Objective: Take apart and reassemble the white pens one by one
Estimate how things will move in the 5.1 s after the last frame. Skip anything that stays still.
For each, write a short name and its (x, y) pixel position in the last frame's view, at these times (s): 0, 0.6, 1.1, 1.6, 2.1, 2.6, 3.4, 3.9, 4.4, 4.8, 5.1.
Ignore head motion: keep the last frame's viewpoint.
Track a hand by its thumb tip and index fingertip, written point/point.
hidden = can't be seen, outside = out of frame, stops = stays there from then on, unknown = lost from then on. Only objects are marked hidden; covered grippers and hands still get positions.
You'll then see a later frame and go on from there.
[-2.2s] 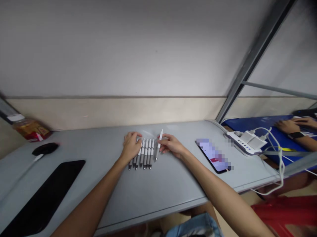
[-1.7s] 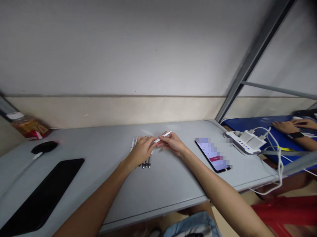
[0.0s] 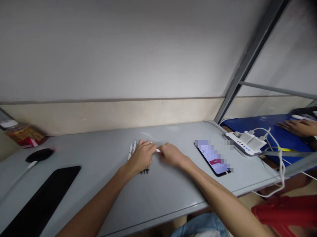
white pen with grey grip: (158, 150) (155, 148) (156, 148) (157, 148) (160, 144) (173, 138) (157, 145) (157, 147) stops
left hand: (149, 152)/(153, 156) (152, 149)/(153, 151) (154, 149)/(154, 151) (152, 149)/(154, 151) (154, 148)/(159, 145) (150, 144)/(153, 140) (152, 147)/(152, 151) (153, 149)/(154, 151) (153, 147)/(153, 141) (153, 147)/(154, 145) (154, 149)/(155, 147)
right hand: (162, 155)/(162, 157) (158, 149)/(157, 150) (158, 149)/(157, 147) (158, 148)/(156, 147) (164, 143)/(160, 142) (171, 130)/(168, 129) (159, 146)/(156, 144) (157, 148)/(156, 147) stops

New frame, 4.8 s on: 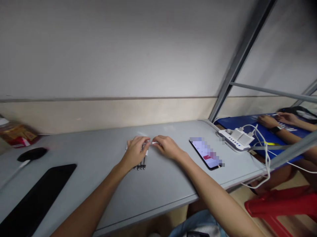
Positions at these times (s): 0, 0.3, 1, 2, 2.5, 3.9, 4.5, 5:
white pen with grey grip: (154, 143) (152, 144) (152, 142) (172, 139) (172, 139) (178, 147) stops
white pen with grey grip: (146, 156) (146, 156) (146, 156) (146, 156) (146, 156) (153, 147) (152, 144) (149, 144)
left hand: (150, 144)/(150, 142) (150, 146)/(152, 145) (148, 144)/(149, 145) (148, 151)/(151, 147) (146, 151)/(149, 147) (150, 151)/(147, 154) (146, 146)/(148, 150) (146, 144)/(145, 149)
right hand: (154, 144)/(153, 144) (154, 145)/(151, 144) (156, 142)/(156, 143) (169, 127)/(168, 124) (169, 128)/(169, 126) (154, 152)/(148, 141) (154, 145)/(156, 155) (151, 146)/(152, 143)

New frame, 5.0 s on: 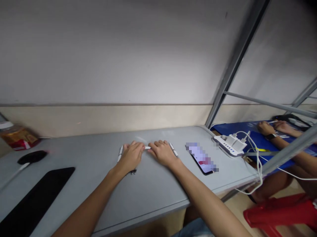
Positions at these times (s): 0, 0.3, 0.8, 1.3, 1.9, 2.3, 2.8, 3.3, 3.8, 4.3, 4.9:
white pen with grey grip: (147, 147) (149, 148) (148, 147) (147, 149) (149, 148) (158, 139) (162, 141) (156, 139) (151, 148) stops
left hand: (144, 148)/(143, 153) (147, 151)/(148, 151) (144, 149)/(144, 153) (145, 150)/(146, 152) (146, 150)/(147, 152) (142, 146)/(146, 146) (142, 145)/(146, 144) (143, 147)/(146, 146) (145, 150)/(147, 151) (146, 152)/(147, 155) (145, 151)/(145, 148)
right hand: (149, 150)/(151, 148) (154, 149)/(151, 148) (150, 150)/(148, 148) (150, 150)/(148, 147) (153, 147)/(149, 147) (156, 140)/(156, 138) (164, 133)/(160, 133) (157, 141)/(153, 141) (154, 150)/(149, 148) (152, 152)/(149, 150) (152, 150)/(150, 150)

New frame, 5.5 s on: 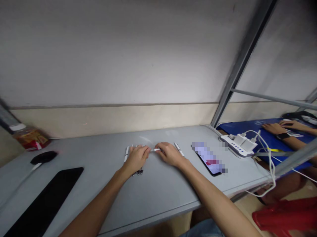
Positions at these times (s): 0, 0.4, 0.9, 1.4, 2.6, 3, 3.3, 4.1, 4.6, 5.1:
white pen with grey grip: (155, 149) (156, 150) (159, 157) (171, 143) (180, 145) (180, 145) (178, 150) (181, 156) (183, 157) (185, 162)
left hand: (150, 150)/(150, 153) (152, 152)/(152, 156) (147, 155)/(151, 160) (151, 152)/(151, 148) (144, 152)/(144, 146) (143, 152)/(144, 146) (145, 153)/(145, 148) (148, 153)/(145, 154) (149, 154)/(145, 154) (149, 156)/(145, 159)
right hand: (157, 151)/(155, 150) (156, 153)/(154, 152) (155, 153)/(157, 160) (171, 133)/(169, 135) (175, 131)/(174, 130) (174, 131)/(174, 132) (171, 136)/(171, 138) (174, 146)/(174, 144) (175, 146)/(175, 145) (175, 143)/(175, 142)

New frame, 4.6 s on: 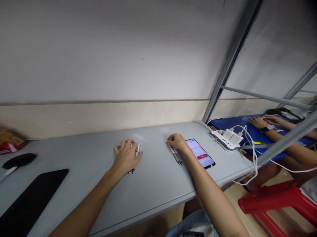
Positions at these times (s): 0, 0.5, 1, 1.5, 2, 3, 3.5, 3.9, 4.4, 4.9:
white pen with grey grip: (137, 155) (139, 154) (147, 146) (147, 145) (145, 144) (146, 145) (148, 144) (155, 140) (146, 146) (145, 145)
left hand: (141, 152)/(137, 152) (141, 154)/(137, 157) (147, 149)/(147, 150) (141, 145)/(141, 150) (141, 147)/(140, 151) (142, 148)/(142, 150) (142, 147)/(143, 149) (139, 147)/(144, 145) (142, 148)/(144, 149) (143, 148)/(144, 150)
right hand: (167, 143)/(167, 141) (168, 140)/(168, 139) (152, 145)/(152, 147) (154, 141)/(157, 151) (152, 145)/(151, 143) (155, 145)/(153, 142) (160, 145)/(155, 144) (165, 141)/(160, 139) (155, 146)/(151, 144) (153, 145)/(152, 148)

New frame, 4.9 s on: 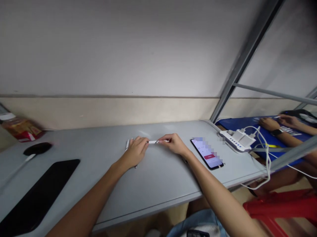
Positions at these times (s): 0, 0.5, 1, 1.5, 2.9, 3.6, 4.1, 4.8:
white pen with grey grip: (152, 142) (152, 141) (152, 141) (151, 141) (178, 138) (175, 140) (176, 148) (178, 153)
left hand: (150, 145)/(151, 146) (148, 144)/(150, 145) (149, 144)/(150, 146) (147, 143)/(148, 145) (142, 144)/(141, 145) (146, 147)/(145, 145) (148, 148)/(147, 146) (147, 150)/(146, 147)
right hand: (159, 142)/(158, 145) (162, 141)/(161, 140) (163, 139)/(163, 145) (161, 146)/(160, 138) (178, 124)/(177, 123) (174, 127)/(171, 125) (170, 138)/(172, 137) (169, 141)/(171, 138)

